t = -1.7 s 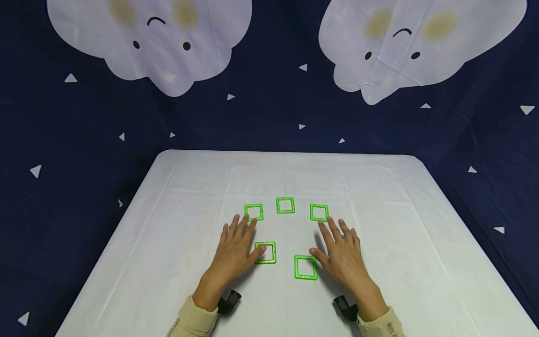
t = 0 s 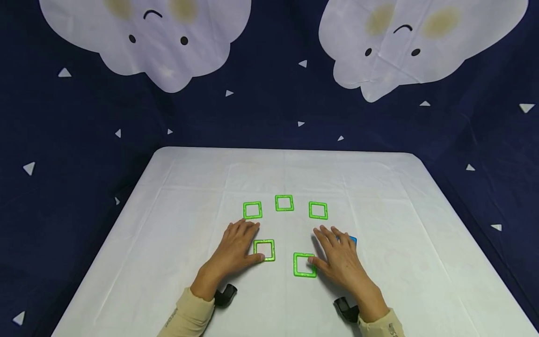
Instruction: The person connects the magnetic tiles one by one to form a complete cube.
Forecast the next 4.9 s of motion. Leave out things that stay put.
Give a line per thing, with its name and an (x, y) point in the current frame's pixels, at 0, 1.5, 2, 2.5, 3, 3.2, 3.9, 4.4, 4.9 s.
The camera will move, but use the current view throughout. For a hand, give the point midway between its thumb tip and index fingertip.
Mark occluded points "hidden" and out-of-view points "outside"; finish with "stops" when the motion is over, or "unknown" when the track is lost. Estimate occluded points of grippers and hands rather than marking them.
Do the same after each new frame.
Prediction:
left hand: (262, 241) (261, 251) (261, 252) (260, 253) (257, 253) (256, 254) (257, 255) (258, 258) (257, 261)
right hand: (313, 246) (309, 256) (310, 257) (310, 259) (310, 260) (310, 260) (311, 260) (312, 258) (312, 255)

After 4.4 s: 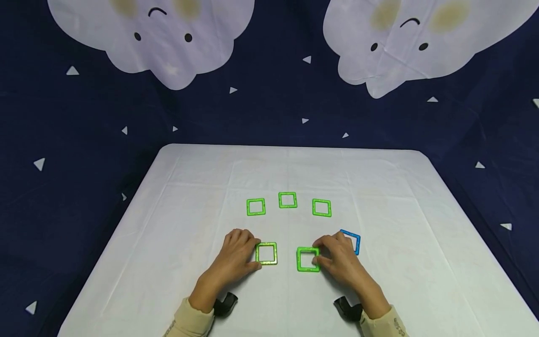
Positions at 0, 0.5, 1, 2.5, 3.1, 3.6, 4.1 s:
green square magnetic tile: (266, 254) (266, 257) (266, 258) (286, 251) (291, 258) stops
green square magnetic tile: (308, 259) (309, 257) (310, 257) (306, 231) (304, 229) (299, 229) (296, 231)
left hand: (261, 255) (260, 258) (260, 260) (281, 253) (286, 258) (285, 260) (281, 258)
right hand: (315, 255) (315, 253) (316, 253) (315, 229) (311, 227) (307, 228) (304, 229)

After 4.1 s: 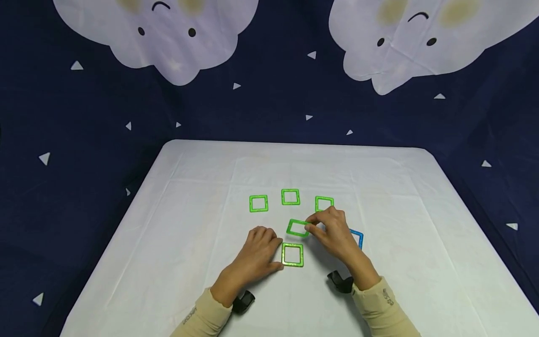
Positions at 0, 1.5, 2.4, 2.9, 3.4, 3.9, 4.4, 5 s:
green square magnetic tile: (298, 228) (294, 237) stops
left hand: (283, 255) (279, 255) (281, 236) (285, 232) (290, 233) stops
right hand: (306, 227) (301, 234) (300, 236) (300, 236) (301, 237) (301, 237) (303, 237) (314, 227)

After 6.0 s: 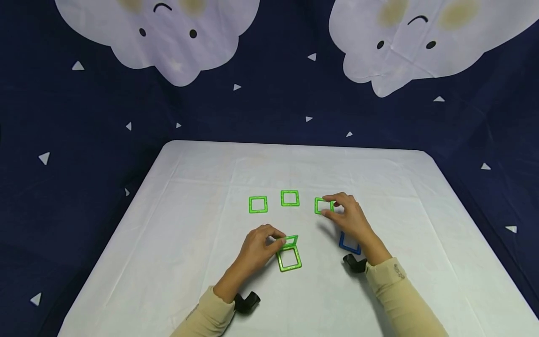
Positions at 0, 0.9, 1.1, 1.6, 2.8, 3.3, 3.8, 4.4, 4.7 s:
green square magnetic tile: (287, 242) (283, 246) (282, 246) (281, 247) (278, 249) stops
left hand: (287, 241) (281, 244) (280, 244) (278, 246) (276, 248) stops

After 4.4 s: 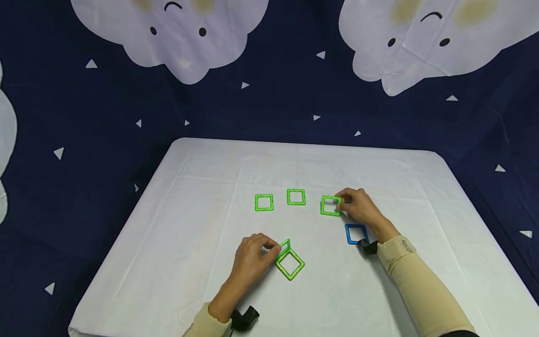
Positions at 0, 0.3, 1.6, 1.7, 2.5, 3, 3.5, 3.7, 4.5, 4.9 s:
green square magnetic tile: (331, 206) (331, 206) (326, 210) (326, 211) (317, 228) (315, 235) (309, 240) (308, 242) (303, 245) (301, 247)
right hand: (337, 202) (337, 202) (335, 206) (334, 208) (327, 225) (324, 233) (319, 239) (316, 241) (312, 245) (308, 249)

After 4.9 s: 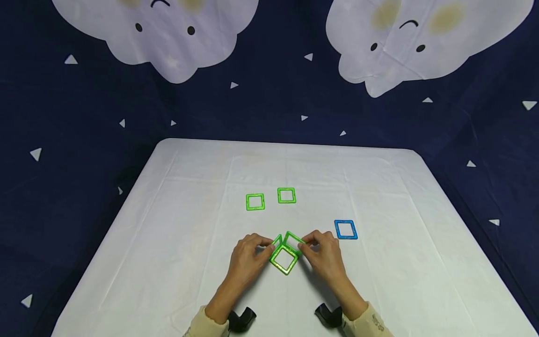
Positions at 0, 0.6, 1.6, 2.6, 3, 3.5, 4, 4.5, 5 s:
green square magnetic tile: (284, 259) (285, 259) (286, 259) (291, 256) stops
left hand: (274, 246) (277, 246) (277, 238) (287, 234) (288, 233) (288, 234) (286, 235) (283, 237) (282, 238)
right hand: (301, 245) (299, 247) (299, 245) (300, 238) (300, 236) (300, 234) (308, 221) (306, 203) (299, 195)

